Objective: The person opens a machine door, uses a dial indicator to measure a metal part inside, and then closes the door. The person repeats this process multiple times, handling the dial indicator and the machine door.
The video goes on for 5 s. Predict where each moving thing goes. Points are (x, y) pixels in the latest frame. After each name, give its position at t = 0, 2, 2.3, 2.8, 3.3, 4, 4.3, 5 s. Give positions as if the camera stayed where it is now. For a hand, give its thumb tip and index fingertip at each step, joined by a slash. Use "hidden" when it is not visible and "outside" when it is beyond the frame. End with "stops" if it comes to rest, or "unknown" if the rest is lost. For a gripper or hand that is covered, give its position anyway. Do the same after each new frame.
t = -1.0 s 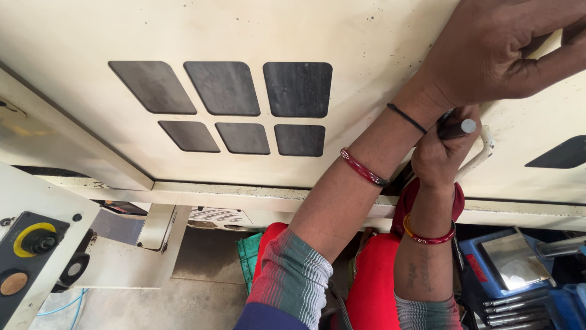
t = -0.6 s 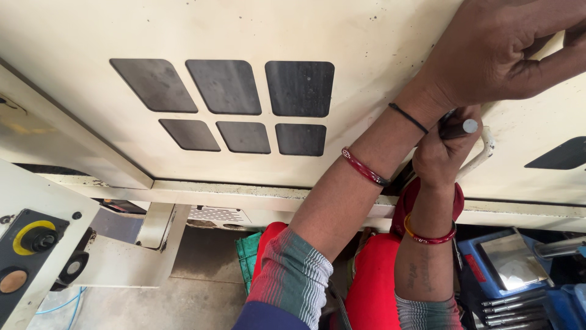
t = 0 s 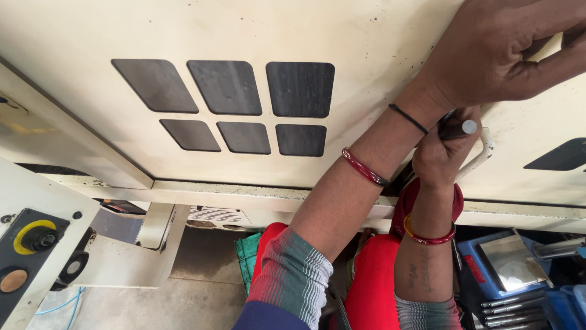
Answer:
cream sliding machine door: (277, 87) (266, 88) (233, 73) (138, 60) (53, 9) outside (4, 5) outside
steel rod: (458, 130) (450, 123) (435, 139) (354, 126) (301, 94) hidden hidden (260, 47)
machined steel rod: hidden hidden hidden hidden outside (200, 13) (222, 16) (191, 33)
left hand: outside/(567, 56) outside/(567, 24) (561, 2)/(508, 20) (338, 6)/(315, 36) outside/(124, 27) outside outside outside
right hand: (431, 104)/(438, 106) (442, 90)/(433, 76) (452, 99)/(429, 96) (388, 96)/(365, 108) (313, 86)/(323, 79) (259, 36)/(255, 50) (296, 48)/(302, 53) (274, 49)/(292, 47)

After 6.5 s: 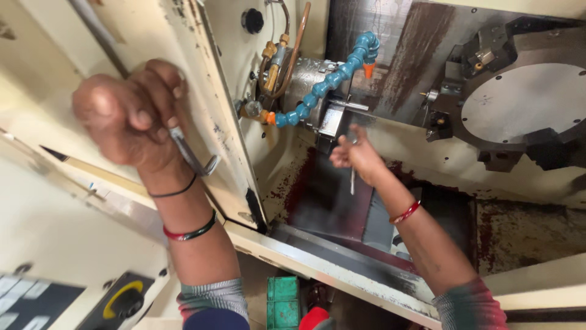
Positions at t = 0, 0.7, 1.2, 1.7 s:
cream sliding machine door: (169, 92) (239, 154) (312, 157) (368, 159)
machined steel rod: (353, 172) outside outside outside
left hand: (99, 100)/(137, 121) (306, 87)/(320, 92) unknown
right hand: (340, 138)/(350, 126) (222, 322)/(210, 294) outside outside/(191, 302)

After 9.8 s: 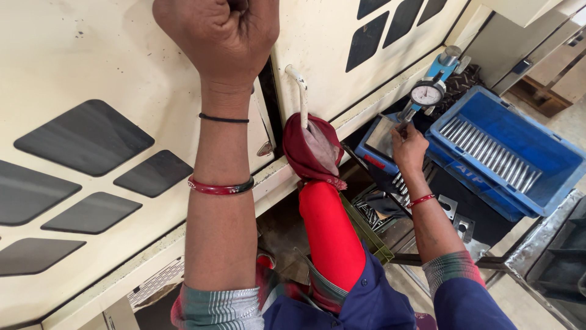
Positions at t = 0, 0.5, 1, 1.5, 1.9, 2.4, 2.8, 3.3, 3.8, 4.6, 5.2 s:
cream sliding machine door: (110, 138) (109, 137) (108, 136) (151, 132) (155, 131) (132, 121) (118, 133) (33, 158) (55, 150) (56, 133) (70, 145)
machined steel rod: (403, 126) (402, 128) (399, 130) (441, 122) (469, 125) hidden hidden hidden hidden hidden hidden
left hand: outside/(242, 19) outside/(242, 19) outside/(246, 7) outside/(219, 6) outside/(210, 6) outside/(219, 4) outside/(228, 15) outside outside outside outside
right hand: (394, 131)/(400, 128) (393, 130)/(399, 127) (385, 134)/(405, 126) (433, 125)/(437, 124) (462, 125)/(465, 119) (450, 142)/(444, 127) (448, 140)/(456, 135) (421, 177)/(432, 176) (421, 172)/(431, 165) (269, 47)/(252, 14) (255, 59)/(240, 47)

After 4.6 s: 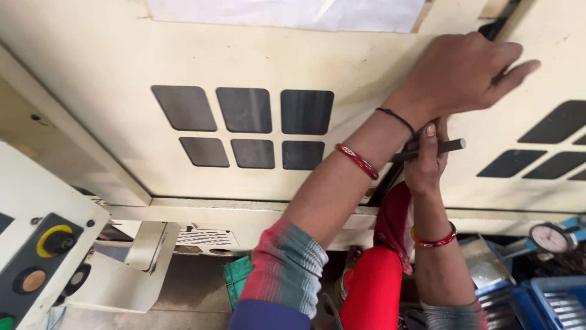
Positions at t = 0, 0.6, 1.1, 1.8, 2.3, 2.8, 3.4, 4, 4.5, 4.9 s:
left hand: (536, 69)/(497, 76) (513, 71)/(509, 61) (508, 74)/(500, 69) (515, 78)/(510, 67) (513, 75)/(495, 79) (515, 78)/(509, 70) (516, 77)/(511, 68) (515, 79)/(511, 69) (518, 73)/(502, 75) (517, 72)/(498, 78)
right hand: (435, 129)/(434, 103) (418, 131)/(414, 118) (418, 133)/(413, 124) (419, 137)/(414, 132) (420, 137)/(414, 131) (418, 139)/(415, 130) (417, 139)/(415, 127) stops

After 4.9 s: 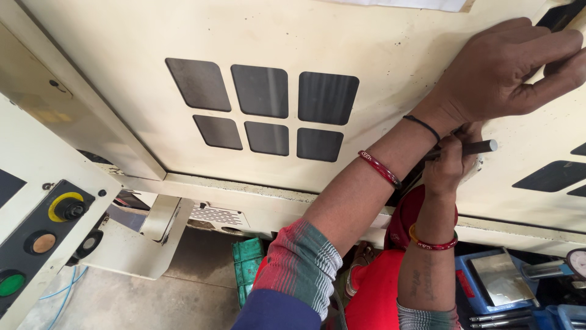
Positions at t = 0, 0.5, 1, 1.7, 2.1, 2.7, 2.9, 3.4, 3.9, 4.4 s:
left hand: outside/(566, 71) outside/(569, 65) stops

